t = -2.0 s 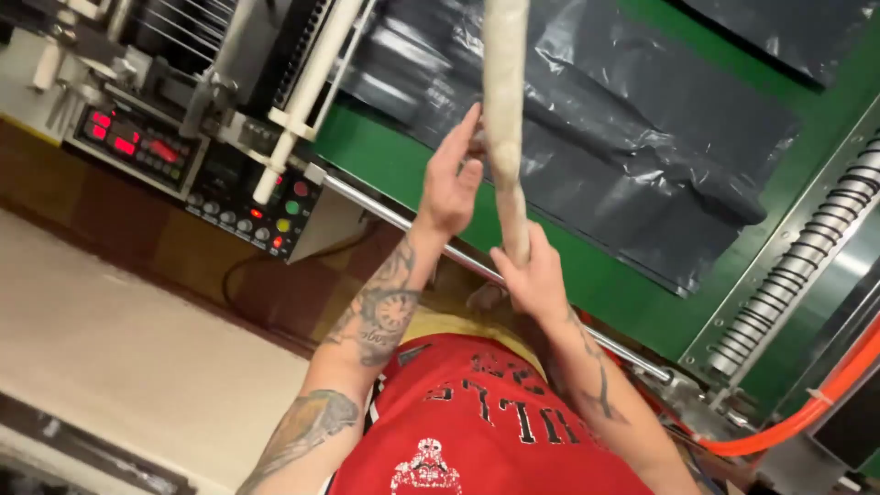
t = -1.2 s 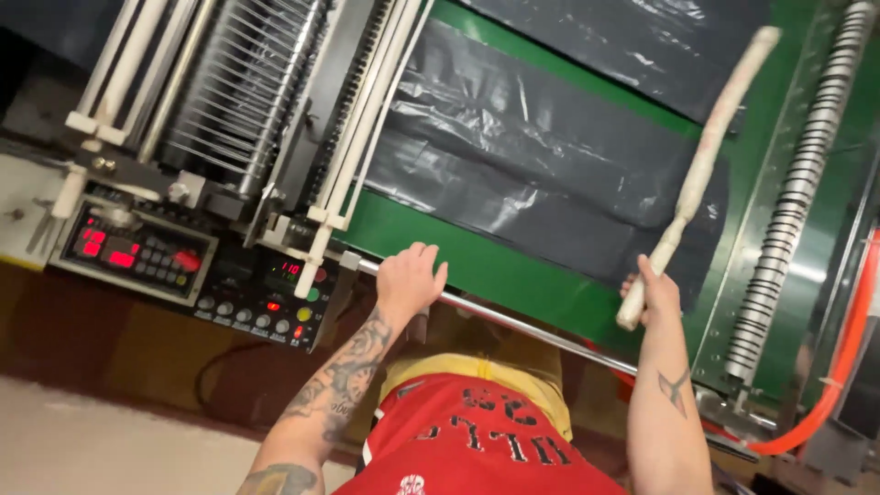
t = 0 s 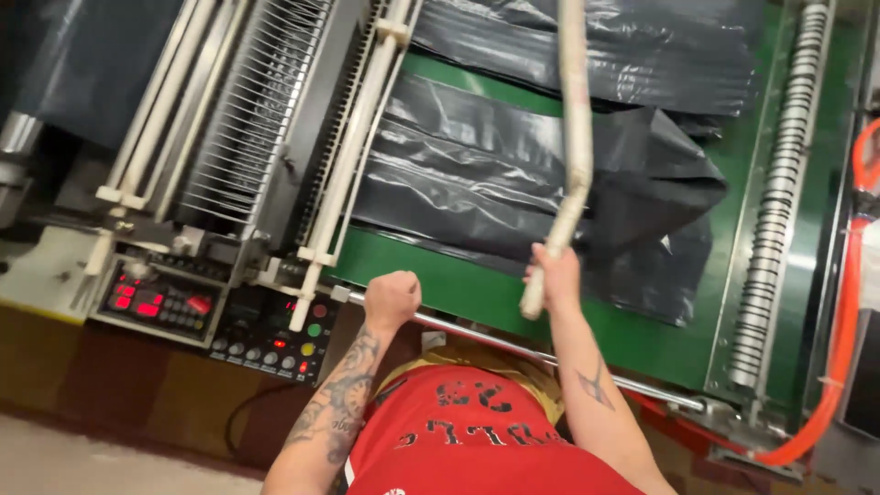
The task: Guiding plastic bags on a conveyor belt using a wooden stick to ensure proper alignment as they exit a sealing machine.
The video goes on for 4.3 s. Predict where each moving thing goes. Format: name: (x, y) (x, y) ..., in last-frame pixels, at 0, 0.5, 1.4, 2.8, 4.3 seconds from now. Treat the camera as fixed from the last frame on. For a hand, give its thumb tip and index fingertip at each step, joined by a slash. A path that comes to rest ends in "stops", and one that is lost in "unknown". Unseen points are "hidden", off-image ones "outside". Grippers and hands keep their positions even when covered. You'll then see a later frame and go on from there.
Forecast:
long bent pale wooden stick: (579, 148) (680, 184) (493, 155) (528, 162) (563, 158)
left hand: (414, 281)/(407, 295) (411, 280)/(409, 285) (428, 245)/(420, 229) (442, 243)/(421, 257) (438, 258)/(430, 265)
right hand: (533, 245)/(543, 244) (630, 274)/(625, 270) (488, 269)/(489, 251) (518, 283)/(519, 259) (527, 284)/(537, 261)

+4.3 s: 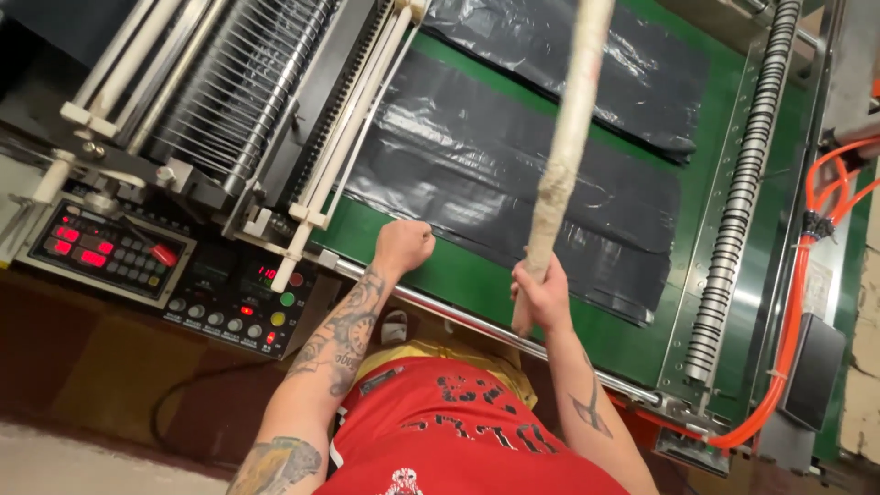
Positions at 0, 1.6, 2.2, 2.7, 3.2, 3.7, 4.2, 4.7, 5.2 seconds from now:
long bent pale wooden stick: (565, 154) (543, 209) (534, 212) (525, 193) (644, 202) (636, 210) (617, 190) (522, 141) (563, 149)
right hand: (517, 271)/(527, 250) (510, 315)/(522, 309) (508, 314)/(519, 305) (503, 267)/(514, 259) (587, 285)/(596, 290) (571, 292)/(570, 295) (544, 283)/(560, 279) (496, 266)/(509, 247) (522, 255)/(535, 251)

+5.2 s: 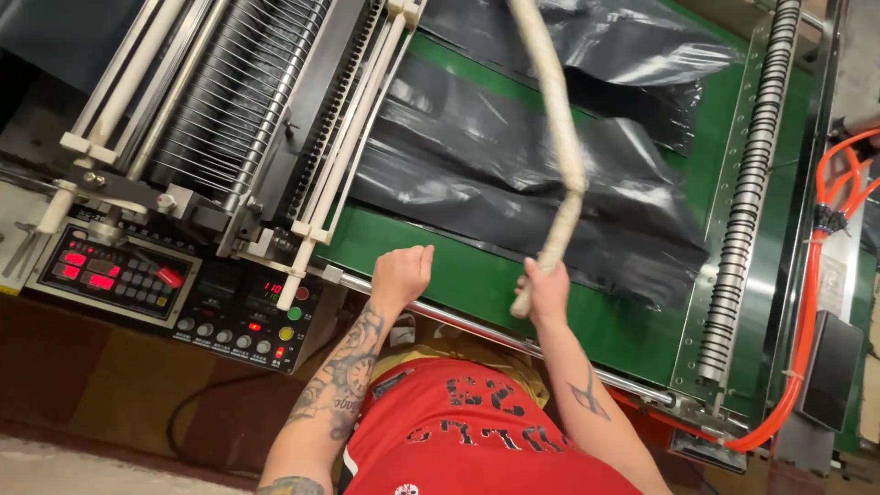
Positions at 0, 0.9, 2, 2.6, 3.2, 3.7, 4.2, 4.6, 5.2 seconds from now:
long bent pale wooden stick: (567, 151) (582, 166) (649, 179) (592, 138) (516, 134) (668, 189) (577, 138) (470, 133) (625, 165)
right hand: (528, 261)/(541, 256) (529, 281)/(540, 266) (604, 272)/(612, 274) (551, 250)/(572, 228) (506, 240)/(520, 220) (620, 279)/(631, 283) (530, 253)/(551, 233) (478, 249)/(493, 220) (570, 262)/(596, 260)

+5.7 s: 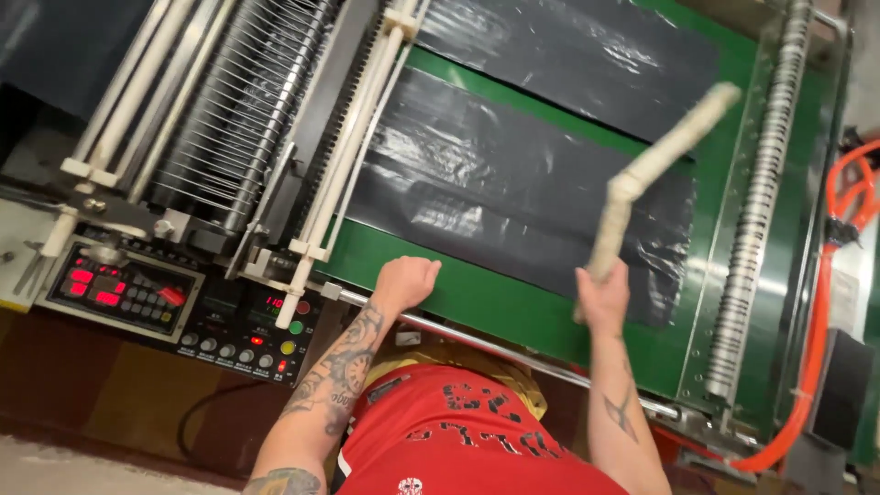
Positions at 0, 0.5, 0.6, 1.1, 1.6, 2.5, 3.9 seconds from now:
long bent pale wooden stick: (635, 179) (499, 139) (482, 138) (629, 175) (627, 180) (498, 147) (506, 150)
left hand: (441, 266)/(425, 283) (414, 285)/(413, 290) stops
right hand: (579, 273)/(609, 258) (500, 263)/(517, 236) (486, 259)/(502, 233) (569, 267)/(589, 267) (568, 278)/(592, 264) (485, 259)/(499, 243) (501, 282)/(506, 256)

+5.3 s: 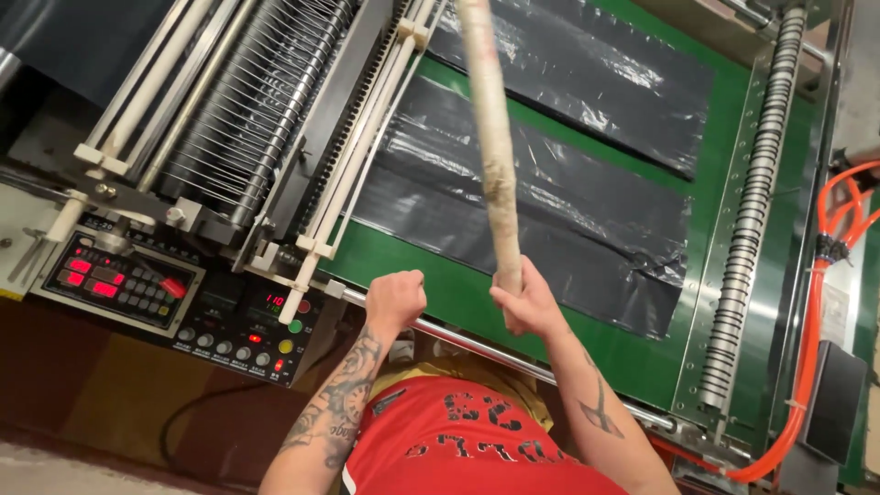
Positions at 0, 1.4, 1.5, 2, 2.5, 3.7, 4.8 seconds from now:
long bent pale wooden stick: (496, 158) (595, 187) (577, 157) (463, 157) (611, 185) (516, 150) (434, 169)
left hand: (416, 285)/(413, 291) (418, 285)/(415, 291) (418, 284)/(415, 290) (418, 284)/(414, 290) (417, 285)/(414, 291) (417, 284)/(414, 289) (441, 245)/(416, 214)
right hand: (492, 288)/(500, 270) (538, 282)/(556, 265) (521, 280)/(536, 265) (477, 285)/(483, 266) (561, 277)/(581, 273) (503, 266)/(510, 238) (525, 360)/(539, 342)

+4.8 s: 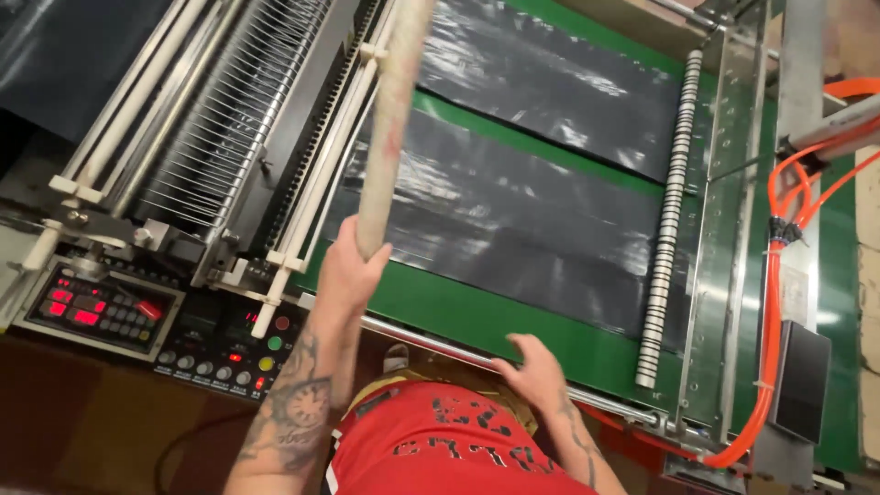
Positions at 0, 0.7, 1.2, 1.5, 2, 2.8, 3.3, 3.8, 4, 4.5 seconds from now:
long bent pale wooden stick: (381, 179) (418, 217) (367, 223) (498, 198) (593, 251) (395, 227) (354, 203) (520, 187) (584, 234) (470, 214)
left hand: (392, 251)/(369, 223) (384, 296)/(370, 273) (388, 248)/(358, 226) (514, 196)/(493, 181) (610, 271)/(585, 260) (384, 287)/(369, 267) (362, 240)/(343, 228) (532, 194)/(512, 182) (615, 219)/(589, 206) (450, 273)/(440, 240)
right hand: (493, 363)/(507, 344) (519, 367)/(539, 376) (528, 379)/(545, 367) (530, 377)/(546, 368) (543, 383)/(551, 374) (525, 377)/(540, 372) (558, 321)/(580, 302) (572, 335)/(582, 319) (571, 330)/(576, 328) (554, 328)/(565, 313)

